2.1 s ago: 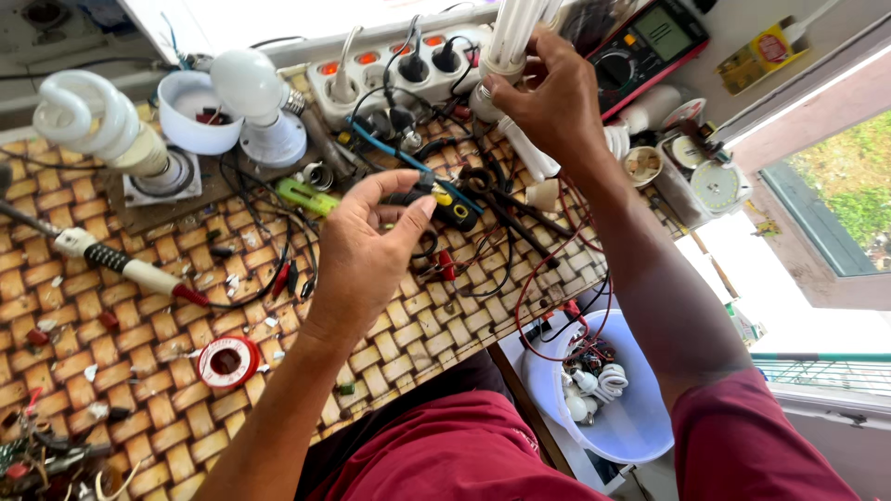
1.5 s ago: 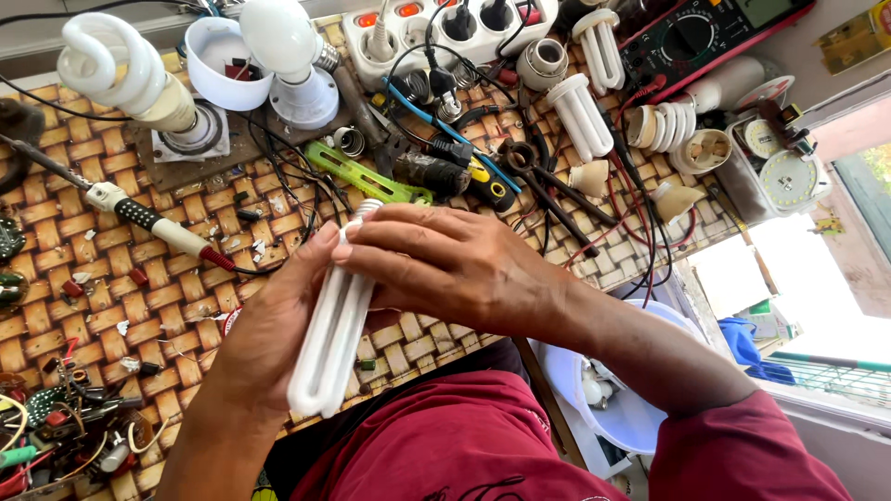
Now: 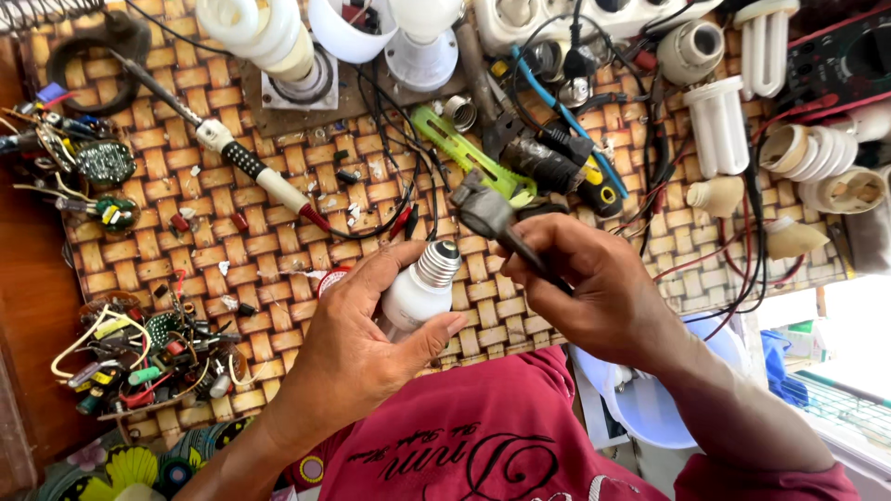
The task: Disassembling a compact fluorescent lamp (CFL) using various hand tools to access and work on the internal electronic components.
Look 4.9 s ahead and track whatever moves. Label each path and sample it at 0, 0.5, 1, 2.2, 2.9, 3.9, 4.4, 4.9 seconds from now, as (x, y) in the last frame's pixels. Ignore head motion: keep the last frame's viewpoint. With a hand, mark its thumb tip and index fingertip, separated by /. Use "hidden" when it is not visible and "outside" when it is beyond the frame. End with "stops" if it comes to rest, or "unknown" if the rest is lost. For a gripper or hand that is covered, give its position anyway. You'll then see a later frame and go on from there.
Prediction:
white tube CFL lamp: (415, 296) (385, 315) (376, 321) (417, 332) (405, 270) (400, 283) (413, 307) (406, 318)
metal screw cap of the lamp: (439, 262) (400, 289) (409, 285) (457, 305) (448, 231) (424, 256) (433, 283) (433, 296)
ring-jaw metal pliers: (508, 230) (444, 278) (428, 295) (464, 306) (461, 240) (631, 150) (632, 170) (632, 170)
left hand: (461, 322)/(430, 251) (424, 319)/(379, 268) (420, 334)/(391, 269) (476, 371)/(460, 359) (455, 285)/(453, 243) (451, 295)/(443, 283) (455, 301)/(434, 262) (440, 319)/(424, 276)
right hand: (519, 275)/(517, 275) (483, 298)/(448, 279) (466, 304)/(444, 290) (475, 278)/(467, 243) (487, 232)/(464, 200) (623, 175)/(645, 137) (475, 316)/(473, 242) (421, 326)/(420, 280)

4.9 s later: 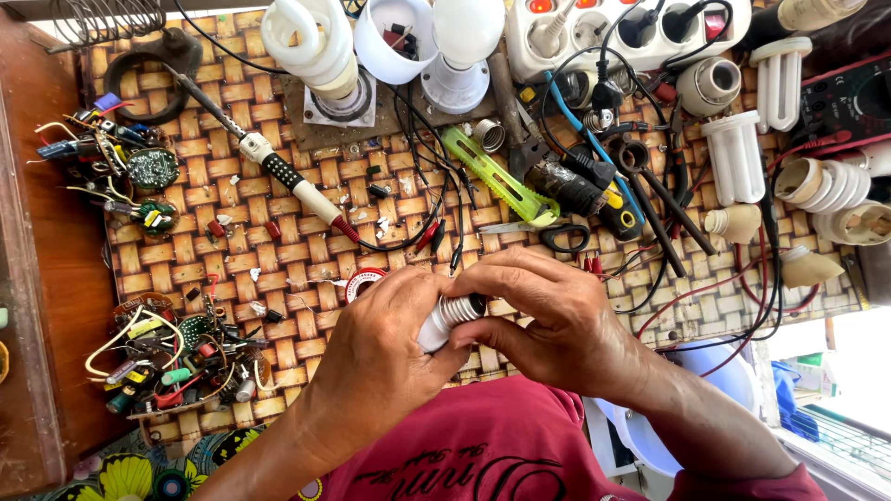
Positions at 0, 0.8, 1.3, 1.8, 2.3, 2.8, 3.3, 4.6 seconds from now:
white tube CFL lamp: (437, 328) (422, 309) (416, 316) (410, 319) (409, 319) (405, 328) (415, 339) (427, 349)
metal screw cap of the lamp: (464, 309) (446, 288) (442, 293) (426, 283) (423, 286) (425, 307) (433, 324) (439, 340)
wooden-handled knife: (505, 100) (497, 77) (550, 92) (531, 229) (516, 257) (483, 286) (444, 346) (441, 365)
left hand: (467, 332)/(454, 290) (467, 312)/(456, 291) (451, 316)/(462, 292) (437, 303)/(449, 274) (440, 304)/(450, 284) (447, 335)/(454, 294) (469, 367)/(447, 295) (484, 366)/(442, 332)
right hand: (454, 336)/(454, 292) (495, 112)/(504, 91) (543, 88)/(543, 72) (591, 293)/(561, 260) (540, 283)/(501, 271) (503, 303)/(472, 270) (487, 334)/(449, 300) (475, 361)/(451, 313)

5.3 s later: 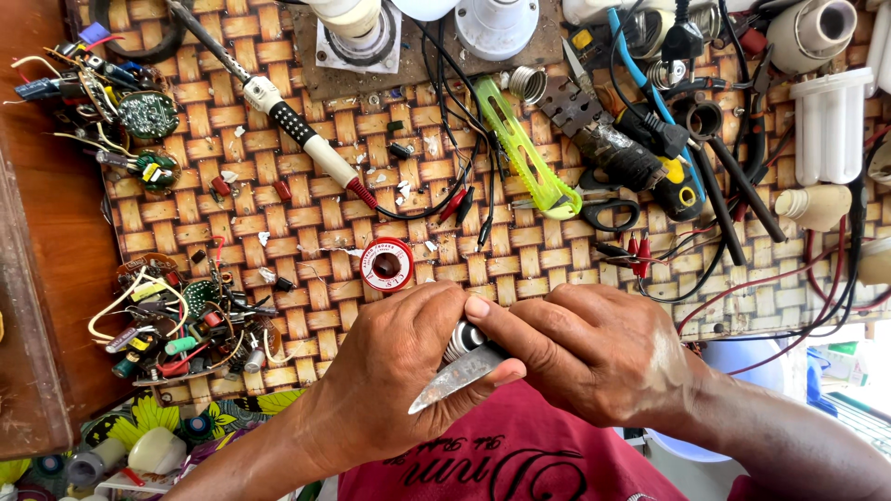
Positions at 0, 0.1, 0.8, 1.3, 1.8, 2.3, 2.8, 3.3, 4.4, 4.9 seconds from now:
white tube CFL lamp: (457, 345) (457, 347) (457, 333) (453, 341) (455, 333) (451, 319) hidden hidden (423, 320) (425, 307)
metal screw cap of the lamp: (469, 337) (471, 340) (464, 329) (461, 335) (460, 328) (456, 314) hidden hidden (437, 260) (438, 245)
wooden-handled knife: (471, 369) (471, 372) (462, 357) (458, 364) (451, 353) (448, 334) (432, 301) (429, 286) (537, 78) (546, 70)
left hand: (517, 368)/(465, 339) (522, 374)/(466, 342) (507, 363)/(463, 314) (504, 369)/(455, 334) (493, 364)/(454, 317) (492, 350)/(457, 306) (469, 310)/(443, 286) (469, 294)/(453, 274) (483, 289)/(463, 281) (494, 280)/(463, 264)
right hand: (506, 351)/(481, 305) (509, 356)/(483, 307) (499, 351)/(473, 300) (497, 353)/(472, 302) (488, 352)/(468, 298) (505, 346)/(463, 295) (486, 322)/(448, 276) (484, 292)/(448, 258) (555, 100)/(560, 81) (543, 91)/(553, 81)

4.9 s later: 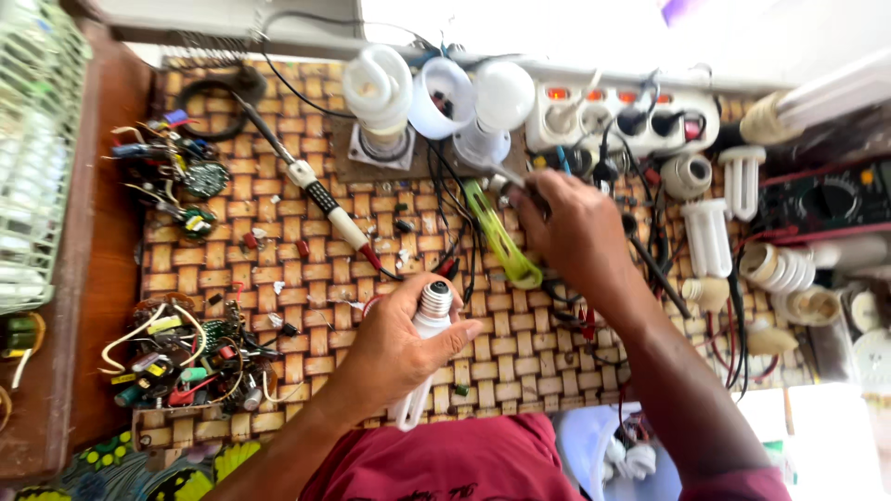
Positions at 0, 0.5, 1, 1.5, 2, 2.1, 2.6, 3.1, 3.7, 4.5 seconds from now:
white tube CFL lamp: (422, 348) (451, 316) (435, 341) (428, 385) (414, 410) (414, 418) (405, 402) (408, 411) (404, 397) (419, 348)
metal screw cap of the lamp: (436, 298) (448, 299) (451, 326) (453, 367) (472, 346) (475, 342) (491, 323) (486, 355) (458, 445) hidden
wooden-handled knife: (518, 182) (487, 286) (476, 300) (475, 335) (433, 375) (430, 384) (506, 296) (506, 330) (521, 391) (502, 266)
left hand: (479, 327)/(454, 314) (491, 331)/(457, 277) (475, 352)/(443, 316) (466, 391)/(449, 337) (451, 402)/(435, 371) (450, 411)/(428, 368) (448, 413)/(432, 382) (444, 394)/(433, 352) (422, 372)/(421, 328) (415, 371)/(402, 319)
right hand: (516, 195)/(522, 190) (441, 314)/(454, 294) (436, 365)/(433, 309) (425, 409)/(436, 352) (424, 419)/(431, 367) (427, 421)/(428, 372) (474, 336)/(475, 306) (477, 370)/(475, 343) (494, 431)/(477, 391) (511, 293)/(518, 258)

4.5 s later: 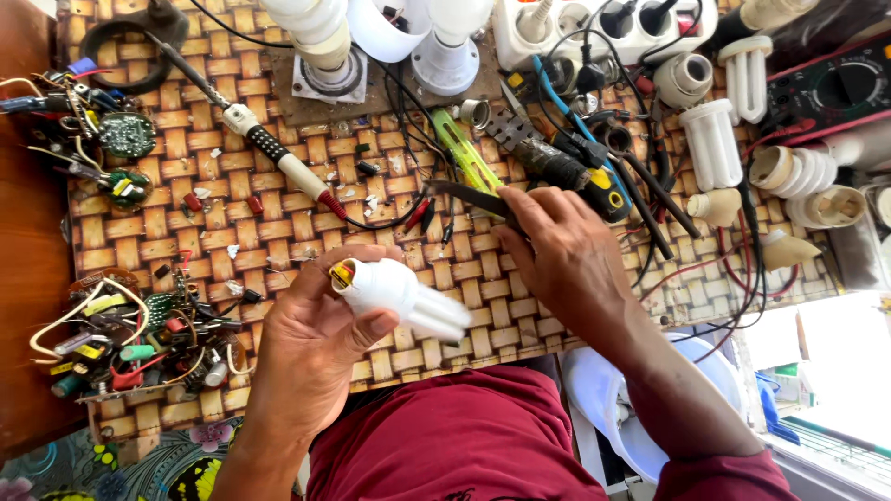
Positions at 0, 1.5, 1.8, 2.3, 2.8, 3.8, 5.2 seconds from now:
white tube CFL lamp: (397, 295) (400, 251) (364, 252) (379, 247) (367, 250) (362, 257) (370, 257)
wooden-handled knife: (487, 203) (492, 237) stops
notched pry blade with black taped handle: (539, 154) (498, 272) (465, 322) (454, 314) (454, 306) (442, 320) (435, 320)
left hand: (395, 320)/(373, 264) (406, 329)/(425, 271) (408, 320)/(387, 250) (423, 317)/(400, 267) (418, 318)/(383, 270) (397, 320)/(378, 284) (399, 321)/(385, 279)
right hand: (500, 230)/(503, 190) (489, 301)/(485, 251) (475, 348)/(469, 299) (468, 338)/(461, 294) (467, 331)/(461, 290) (458, 346)/(451, 299) (448, 348)/(445, 303)

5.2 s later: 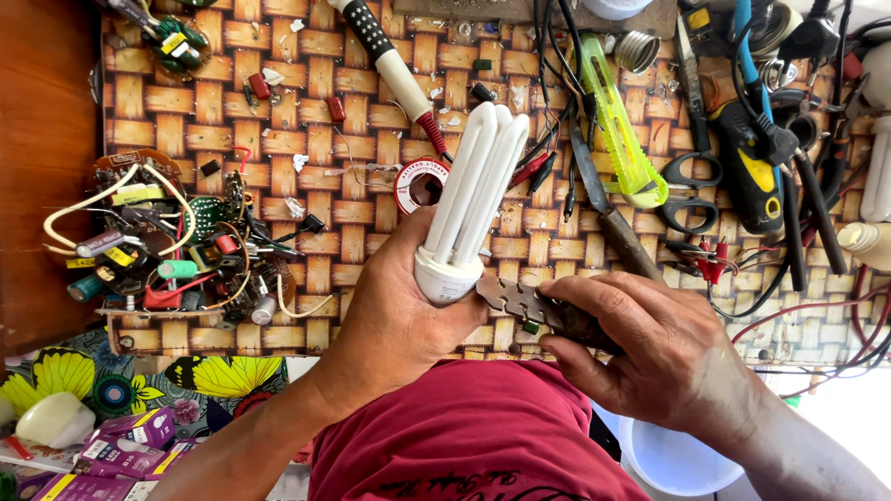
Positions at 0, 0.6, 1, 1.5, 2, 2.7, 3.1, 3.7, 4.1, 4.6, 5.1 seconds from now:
white tube CFL lamp: (469, 209) (499, 233) (507, 235) (508, 234) (487, 223) (452, 208) (458, 218) (493, 242) (507, 251) (505, 245) (482, 223)
notched pry blade with black taped handle: (546, 310) (548, 329) (549, 324) (557, 327) (561, 325) (543, 330) (540, 327) (541, 335) (544, 339) (557, 340) (548, 344)
left hand: (487, 294)/(481, 239) (486, 285)/(469, 247) (494, 284)/(469, 246) (495, 286)/(473, 242) (496, 305)/(479, 230) (472, 303)/(470, 239) (497, 303)/(473, 244) (495, 302)/(473, 258) (488, 301)/(476, 254) (488, 307)/(474, 251) (496, 295)/(471, 245)
right hand: (544, 342)/(553, 288) (541, 356)/(555, 302) (538, 357)/(557, 304) (546, 355)/(553, 307) (543, 356)/(563, 304) (531, 368)/(553, 307) (531, 366)/(549, 306) (536, 363)/(553, 318) (541, 363)/(556, 323) (545, 366)/(555, 324) (536, 374)/(558, 324)

